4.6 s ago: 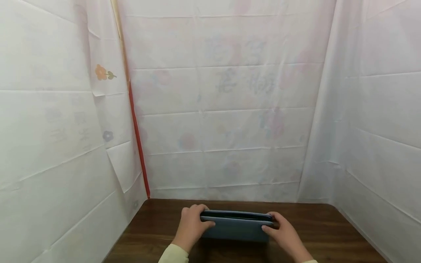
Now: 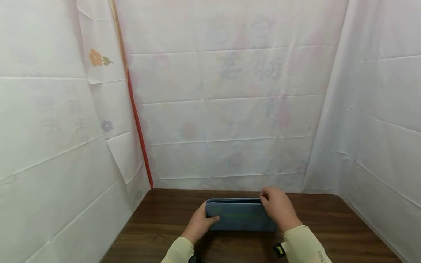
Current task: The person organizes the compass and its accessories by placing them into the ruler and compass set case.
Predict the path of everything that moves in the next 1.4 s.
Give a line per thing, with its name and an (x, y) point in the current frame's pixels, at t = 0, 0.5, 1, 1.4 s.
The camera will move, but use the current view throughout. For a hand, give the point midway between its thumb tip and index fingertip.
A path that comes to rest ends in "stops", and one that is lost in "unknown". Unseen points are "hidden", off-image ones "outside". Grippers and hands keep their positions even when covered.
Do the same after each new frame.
right hand: (257, 200) (246, 202) stops

